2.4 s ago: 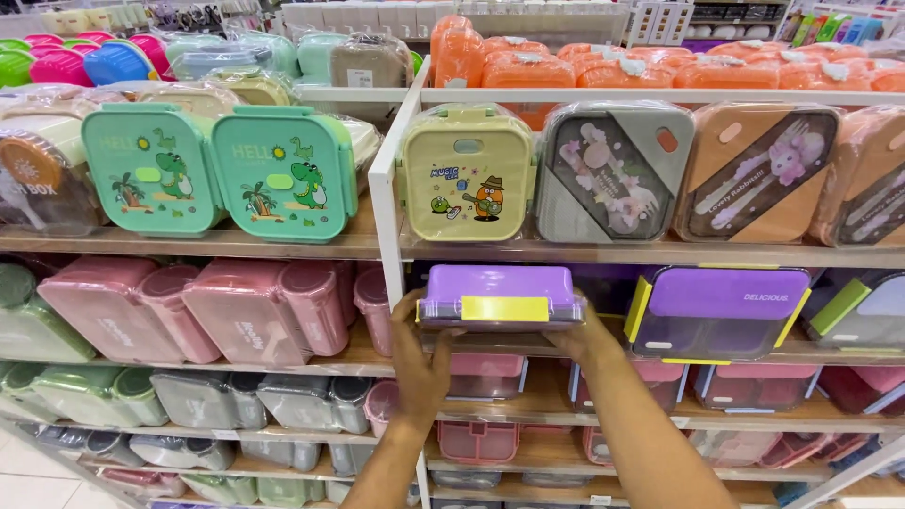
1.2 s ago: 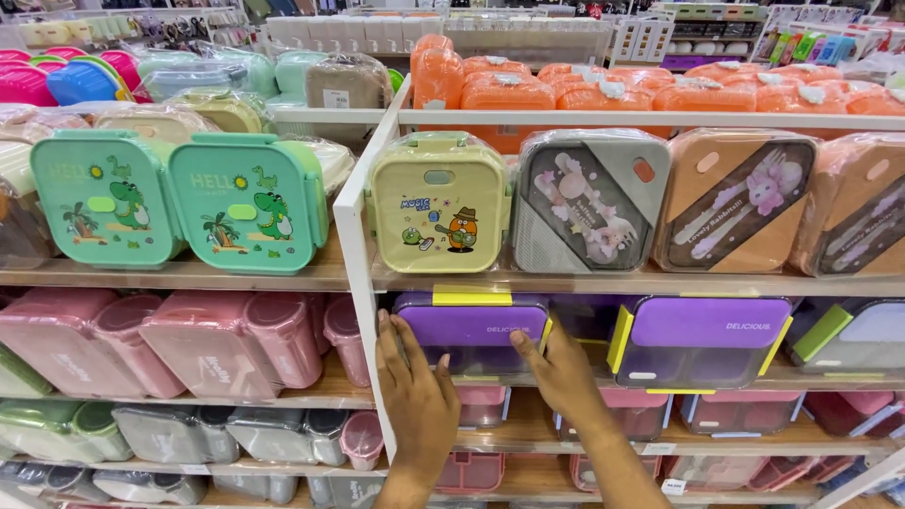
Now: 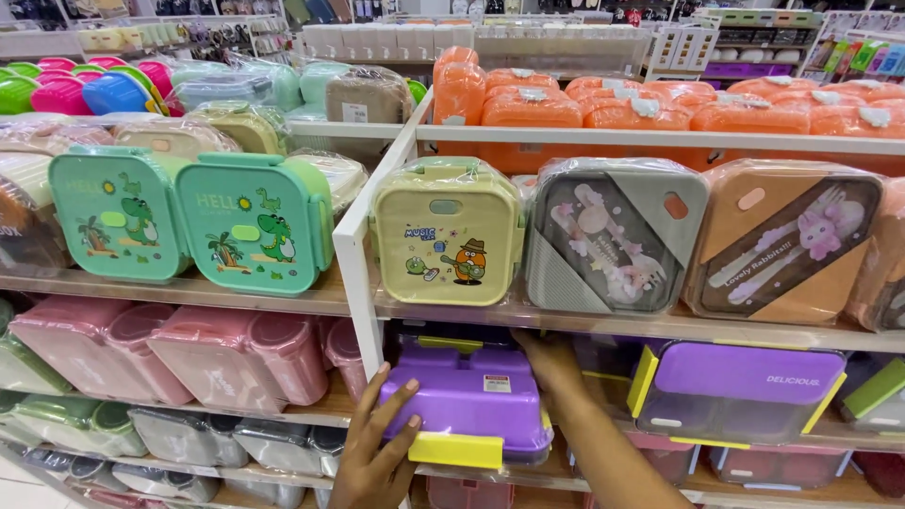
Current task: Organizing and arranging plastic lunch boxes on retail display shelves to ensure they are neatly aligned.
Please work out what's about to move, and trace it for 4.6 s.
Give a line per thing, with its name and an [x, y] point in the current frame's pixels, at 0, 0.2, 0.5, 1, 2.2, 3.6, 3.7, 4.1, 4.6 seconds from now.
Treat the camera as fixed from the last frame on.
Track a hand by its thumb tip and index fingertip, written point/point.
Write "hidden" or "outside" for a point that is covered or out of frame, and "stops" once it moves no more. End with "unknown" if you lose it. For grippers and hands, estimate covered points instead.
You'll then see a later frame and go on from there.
purple lunch box with yellow clips: [464, 406] [466, 403] [467, 405] [471, 381] [468, 360] stops
purple lunch box with yellow clips: [738, 392] [738, 392] [738, 392] [738, 392] [738, 392] [738, 392] [738, 392] [744, 399] [714, 401]
left hand: [415, 435]/[423, 418] [409, 427]/[424, 409] [410, 426]/[422, 397] [423, 401]/[424, 362] [421, 377]/[414, 337] [483, 415]/[483, 388] [521, 417]/[528, 394] [670, 399]/[620, 357] [683, 443]/[616, 378]
right hand: [511, 332]/[515, 350] [501, 335]/[527, 342] [509, 347]/[517, 341] [542, 345]/[527, 356] [512, 357]/[519, 348] [641, 396]/[653, 385] [752, 409]/[794, 412] [777, 402]/[793, 378] [750, 439]/[779, 394]

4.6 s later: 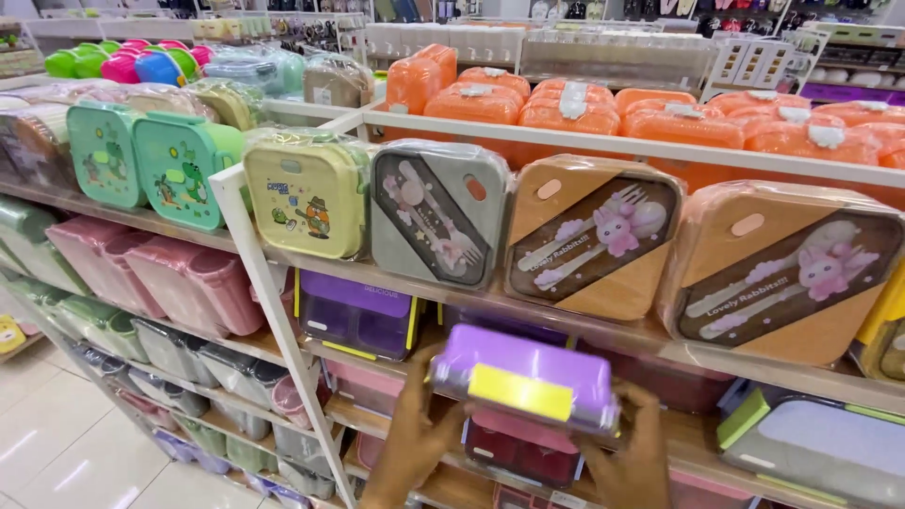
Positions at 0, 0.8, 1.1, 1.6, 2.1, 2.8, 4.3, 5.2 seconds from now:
purple lunch box with yellow clips: [523, 382] [459, 432] [463, 407] [478, 345] [466, 344] [463, 349] [500, 356] [487, 355]
purple lunch box with yellow clips: [502, 324] [480, 336] [477, 335] hidden hidden hidden hidden hidden
left hand: [476, 410]/[446, 346] [403, 382]/[416, 376] [421, 387]/[416, 349] [447, 350]/[412, 310] [420, 334]/[400, 302] [409, 331]/[402, 305] [406, 312]/[383, 287] [398, 321]/[376, 283]
right hand: [566, 429]/[606, 394] [548, 342]/[555, 353] [560, 347]/[557, 350] [532, 374]/[545, 355] [523, 361]/[529, 347] [519, 356]/[515, 349] [540, 383]/[569, 385] [538, 389]/[553, 381]

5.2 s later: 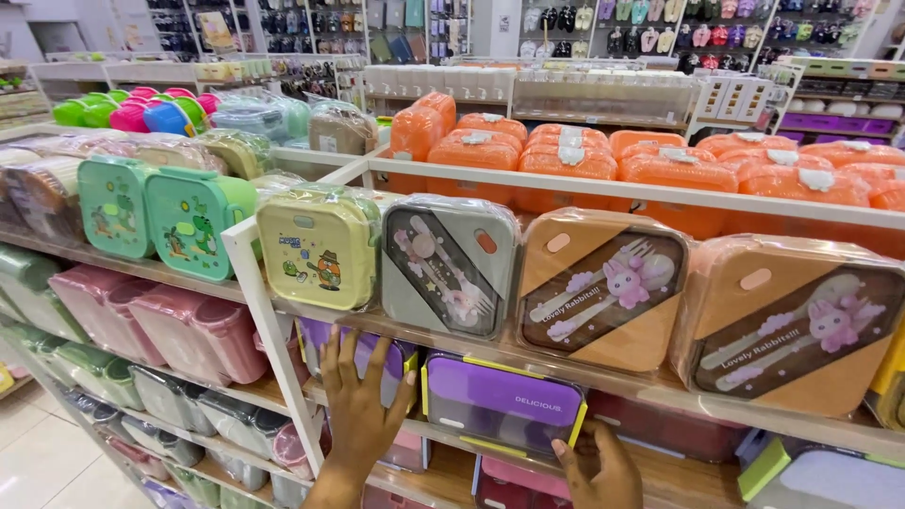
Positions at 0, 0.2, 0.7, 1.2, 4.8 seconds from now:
purple lunch box with yellow clips: [502, 406] [505, 406] [556, 421] [534, 404] [534, 404]
left hand: [411, 373]/[390, 335] [415, 368]/[391, 333] [385, 369]/[384, 338] [351, 371]/[332, 331] unknown
right hand: [555, 439]/[569, 429] [561, 435]/[581, 421] [497, 477]/[505, 434] [392, 378]/[444, 349] [385, 394]/[407, 349]

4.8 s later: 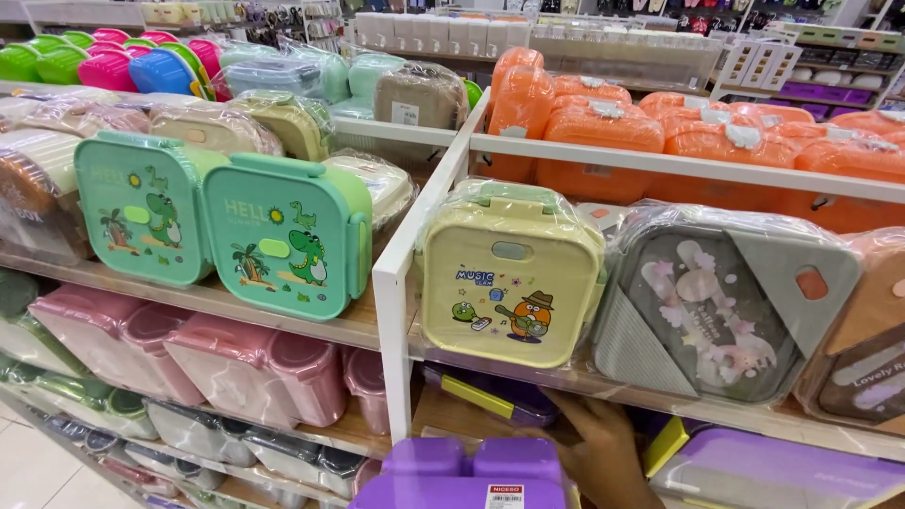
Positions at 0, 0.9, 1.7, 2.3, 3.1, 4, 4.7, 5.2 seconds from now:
purple lunch box with yellow clips: hidden [513, 470] [498, 418] [489, 414] [477, 407] [482, 400] [455, 404] [455, 404]
purple lunch box with yellow clips: [785, 474] [785, 474] [785, 474] [784, 479] [692, 459] [708, 464] stops
right hand: [524, 442]/[544, 384] [645, 456]/[612, 414] [548, 443]/[572, 409] [847, 496]/outside [761, 491]/[774, 456] outside outside outside

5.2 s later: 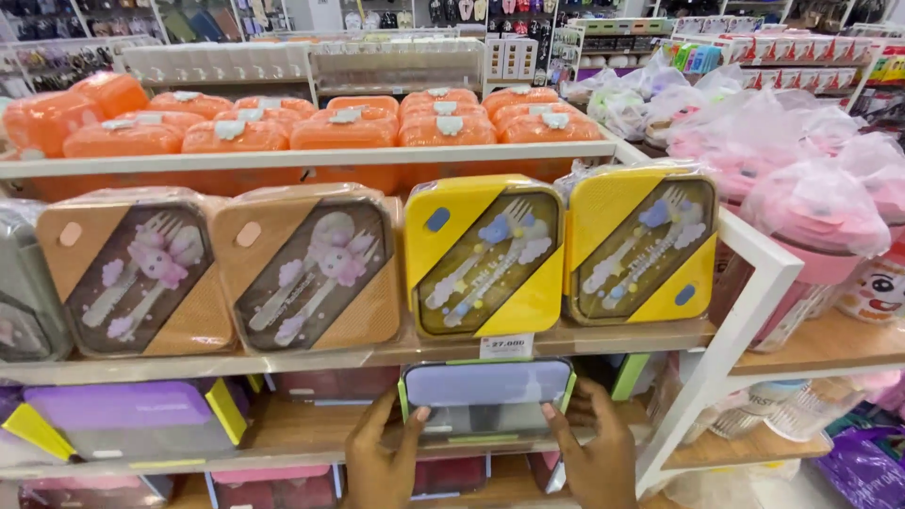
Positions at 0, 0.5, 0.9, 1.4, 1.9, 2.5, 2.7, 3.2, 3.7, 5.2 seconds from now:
pale blue lunch box with green clips: [486, 400] [569, 396] stops
pink lunch box with blue clips: [334, 383] [334, 383] [334, 383] [336, 388] [334, 389] [364, 449] [316, 504] [330, 505] [318, 506] [331, 408]
left hand: [422, 410]/[407, 380] [489, 406]/[476, 370] [266, 432]/[234, 422] [252, 438]/[191, 399] [258, 442]/[192, 399] [283, 497]/[214, 408] [238, 489]/[258, 444] [265, 470]/[246, 418] [246, 467]/[251, 435] [247, 454]/[205, 413]
right hand: [548, 405]/[571, 381] [577, 432]/[590, 431] [389, 402]/[423, 364] [353, 387]/[417, 369] [352, 402]/[412, 364] [449, 471]/[449, 445] [425, 502]/[437, 498] [389, 365]/[395, 346] [371, 359]/[391, 352] [375, 451]/[398, 366]

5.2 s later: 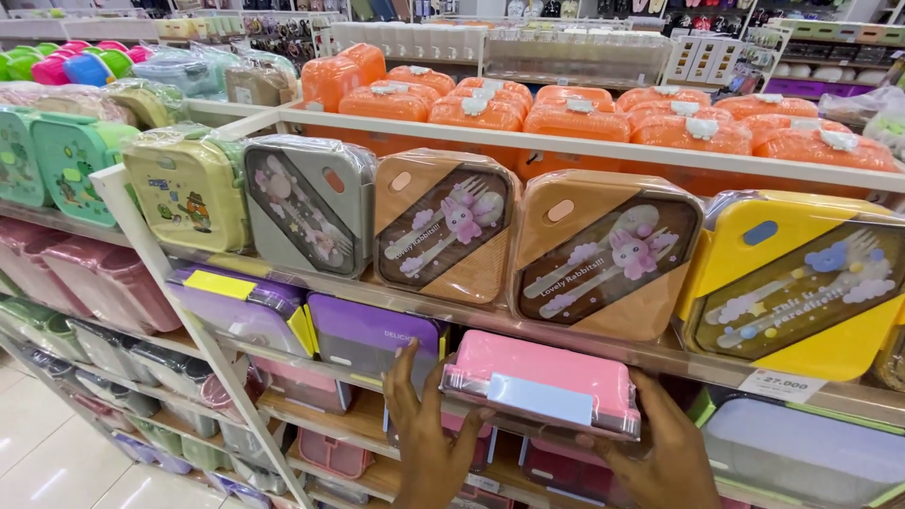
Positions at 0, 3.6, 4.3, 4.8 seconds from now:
purple lunch box with yellow clips: [238, 307] [257, 317] stops
left hand: [486, 405]/[449, 356] [248, 358]/[235, 355] [245, 352]/[212, 340] [244, 354]/[242, 357]

